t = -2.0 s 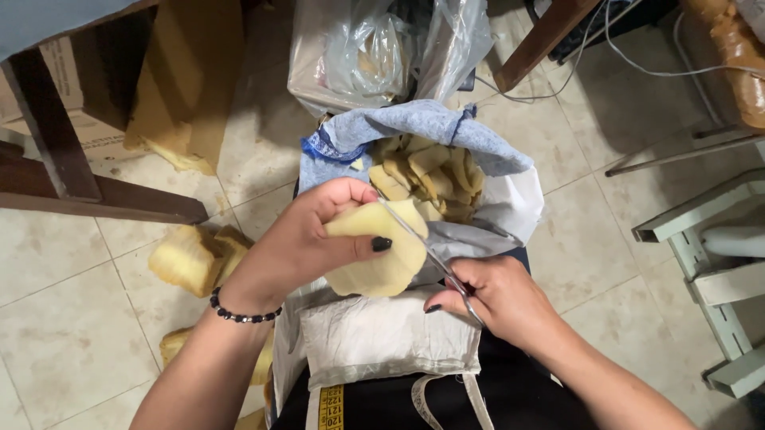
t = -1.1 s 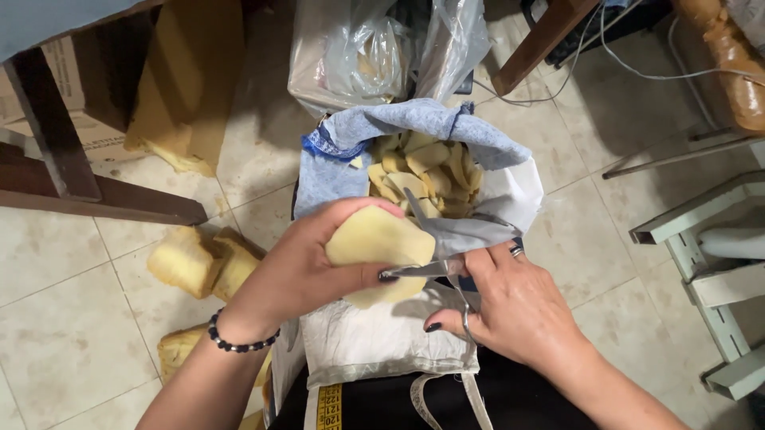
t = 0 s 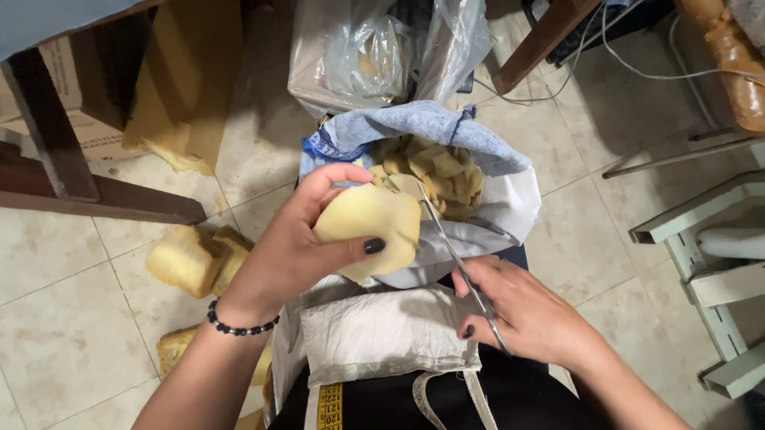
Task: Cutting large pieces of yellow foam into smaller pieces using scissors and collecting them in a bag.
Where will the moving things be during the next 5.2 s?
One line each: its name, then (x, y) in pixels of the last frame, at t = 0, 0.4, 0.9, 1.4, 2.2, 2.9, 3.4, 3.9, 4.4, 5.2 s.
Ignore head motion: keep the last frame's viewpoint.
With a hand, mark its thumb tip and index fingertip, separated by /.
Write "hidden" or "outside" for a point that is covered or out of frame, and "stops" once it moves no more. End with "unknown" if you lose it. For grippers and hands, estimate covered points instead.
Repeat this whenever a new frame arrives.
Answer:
yellow foam chunk: (368, 232) (389, 248) (378, 242) (373, 237) (366, 272) (366, 265) (372, 260) (354, 244) (382, 269) (372, 259)
metal scissors: (454, 257) (438, 269) (432, 260) (441, 254) (439, 284) (434, 265) (434, 257) (451, 261) (445, 265) (438, 253)
left hand: (381, 246)/(372, 185) (395, 263)/(390, 220) (391, 248)/(378, 205) (387, 254)/(377, 195) (370, 289)/(357, 232) (377, 264)/(363, 221) (386, 256)/(360, 216) (366, 244)/(346, 206) (380, 277)/(373, 230) (380, 256)/(370, 207)
right hand: (452, 324)/(468, 301) (425, 328)/(454, 289) (421, 301)/(456, 302) (429, 301)/(452, 308) (426, 359)/(439, 292) (421, 319)/(461, 304) (418, 301)/(452, 297) (438, 325)/(459, 289) (428, 313)/(465, 280) (431, 301)/(443, 302)

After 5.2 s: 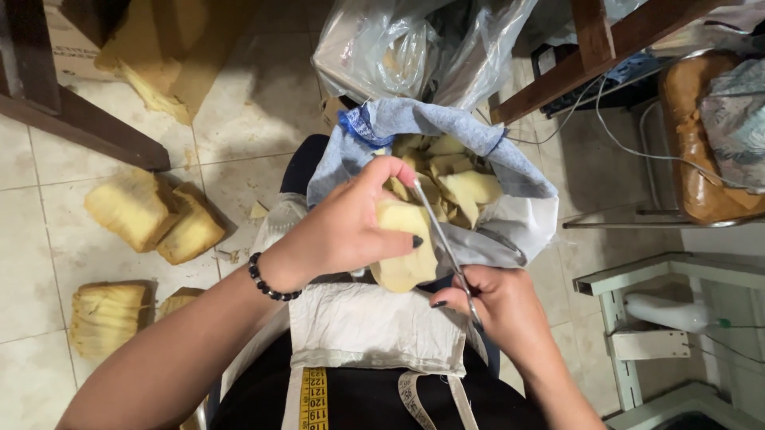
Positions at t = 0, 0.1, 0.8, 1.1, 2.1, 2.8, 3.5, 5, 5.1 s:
yellow foam chunk: (403, 244) (402, 233) (425, 265) (399, 237) (403, 221) (403, 226) (403, 219) (401, 224) (398, 224)
metal scissors: (449, 254) (464, 252) (493, 278) (516, 273) (437, 257) (438, 264) (434, 248) (432, 258) (432, 260)
left hand: (413, 242)/(412, 192) (411, 241)/(415, 185) (436, 304)/(446, 230) (403, 251)/(410, 212) (416, 226)/(417, 202) (412, 237)/(408, 208) (419, 214)/(404, 198) (408, 234)/(402, 227) (405, 237)/(402, 225)
right hand: (436, 300)/(442, 303) (443, 306)/(460, 312) (443, 300)/(457, 253) (501, 350)/(473, 286) (425, 293)/(471, 301) (411, 317)/(451, 277) (422, 283)/(460, 296) (417, 296)/(448, 307) (416, 300)/(441, 311)

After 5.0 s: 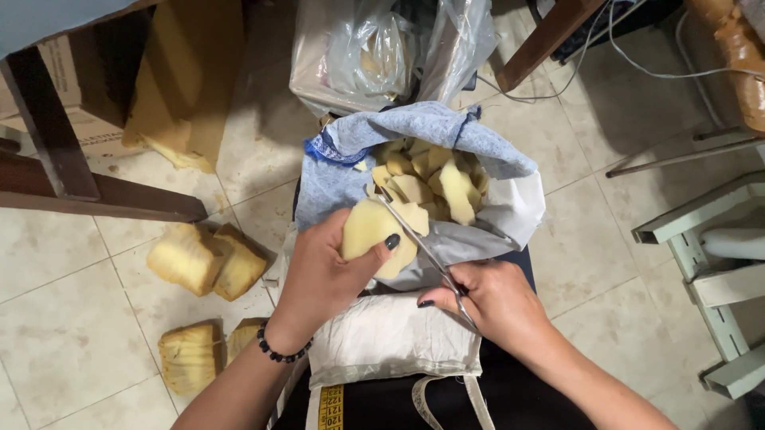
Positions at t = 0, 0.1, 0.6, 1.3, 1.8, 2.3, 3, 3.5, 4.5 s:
yellow foam chunk: (380, 235) (378, 236) (369, 233) (372, 243) (376, 244) (387, 249) (365, 231) (383, 268) (355, 243)
metal scissors: (432, 257) (432, 259) (459, 273) (433, 270) (430, 274) (432, 262) (446, 251) (434, 275) (449, 269)
left hand: (388, 245)/(383, 238) (387, 248)/(383, 235) (379, 253)/(364, 210) (389, 278)/(365, 213) (391, 258)/(385, 229) (400, 258)/(400, 231) (379, 242)/(366, 199) (394, 292)/(382, 267) (366, 263)/(375, 205)
right hand: (422, 298)/(459, 302) (422, 303)/(452, 308) (472, 353)/(451, 317) (418, 334)/(445, 284) (414, 308)/(457, 306) (415, 299)/(446, 302) (429, 304)/(449, 303) (420, 338)/(454, 292) (431, 324)/(463, 285)

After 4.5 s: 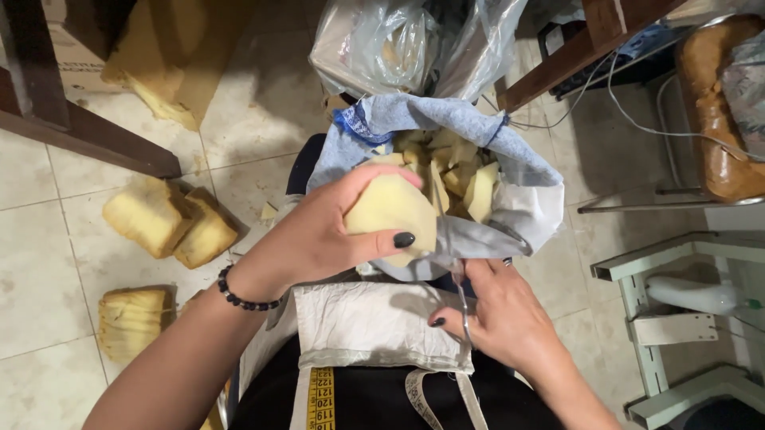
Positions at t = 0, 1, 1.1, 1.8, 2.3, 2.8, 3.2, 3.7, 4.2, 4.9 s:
yellow foam chunk: (392, 219) (415, 233) (413, 228) (390, 225) (427, 320) (431, 246) (424, 275) (409, 257) (406, 256) (410, 272)
metal scissors: (455, 265) (443, 256) (445, 242) (464, 252) (562, 322) (482, 307) (454, 306) (447, 289) (450, 285) (437, 296)
blue denim bag of foam scraps: (436, 183) (436, 183) (436, 183) (435, 187) (442, 224) (442, 196) stops
left hand: (401, 240)/(417, 184) (414, 240)/(414, 230) (418, 231)/(415, 224) (402, 248)/(405, 210) (428, 342)/(428, 306) (419, 277)/(428, 199) (429, 303)/(430, 269) (418, 275)/(420, 241) (414, 270)/(410, 202) (418, 288)/(417, 258)
right hand: (431, 316)/(463, 283) (423, 287)/(462, 293) (419, 272)/(453, 286) (462, 280)/(473, 231) (524, 357)/(519, 332) (459, 379)/(483, 333) (435, 369)/(458, 310) (436, 330)/(485, 330) (440, 336)/(465, 337) (423, 347)/(462, 317)

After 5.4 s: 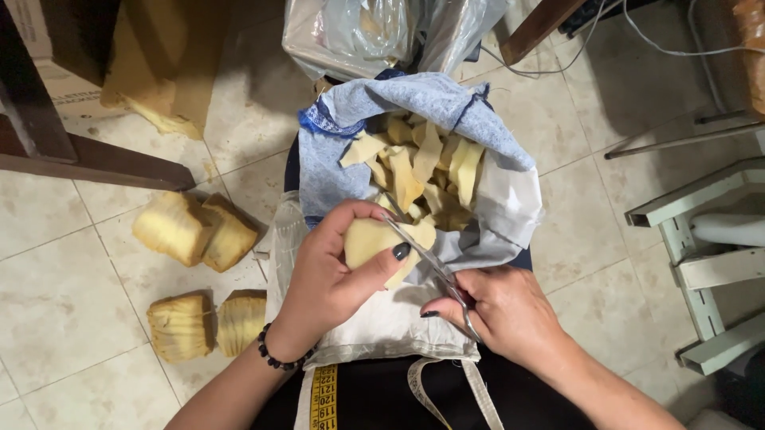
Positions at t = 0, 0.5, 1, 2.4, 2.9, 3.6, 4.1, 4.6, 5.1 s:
yellow foam chunk: (382, 248) (390, 255) (378, 240) (382, 233) (373, 234) (394, 253) (383, 240) (380, 236) (404, 260)
metal scissors: (436, 266) (433, 271) (452, 264) (432, 257) (450, 264) (438, 272) (432, 265) (431, 263) (430, 274)
left hand: (398, 255)/(388, 225) (403, 268)/(398, 239) (396, 255)/(381, 212) (400, 251)/(388, 212) (387, 260)/(379, 200) (398, 271)/(389, 223) (394, 247)/(381, 206) (394, 245)/(382, 200) (414, 273)/(405, 245)
right hand: (429, 310)/(474, 306) (428, 314)/(468, 301) (433, 309)/(471, 297) (425, 309)/(448, 309) (436, 320)/(471, 317) (421, 327)/(443, 259) (422, 307)/(452, 306) (423, 311)/(442, 313) (421, 322)/(451, 306)

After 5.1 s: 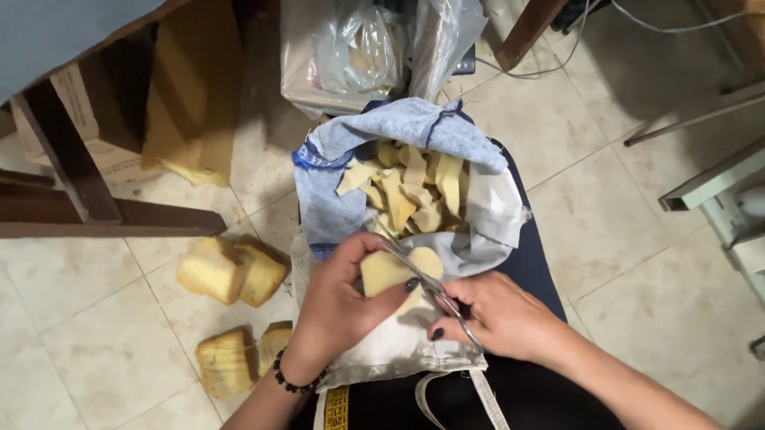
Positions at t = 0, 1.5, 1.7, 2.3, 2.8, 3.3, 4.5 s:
yellow foam chunk: (397, 276) (351, 239) (382, 251) (376, 247) (368, 248) (377, 253) (356, 237)
metal scissors: (432, 287) (473, 283) (447, 265) (438, 252) (451, 272) (431, 263) (452, 249)
left hand: (409, 287)/(396, 261) (351, 253)/(353, 219) (383, 263)/(377, 253) (377, 253)/(374, 232) (369, 259)/(370, 225) (382, 253)/(378, 233) (368, 263)/(370, 209)
right hand: (427, 335)/(456, 316) (458, 366)/(478, 289) (431, 341)/(460, 273) (432, 299)/(476, 289) (441, 328)/(462, 288) (423, 306)/(467, 288) (448, 316)/(469, 275)

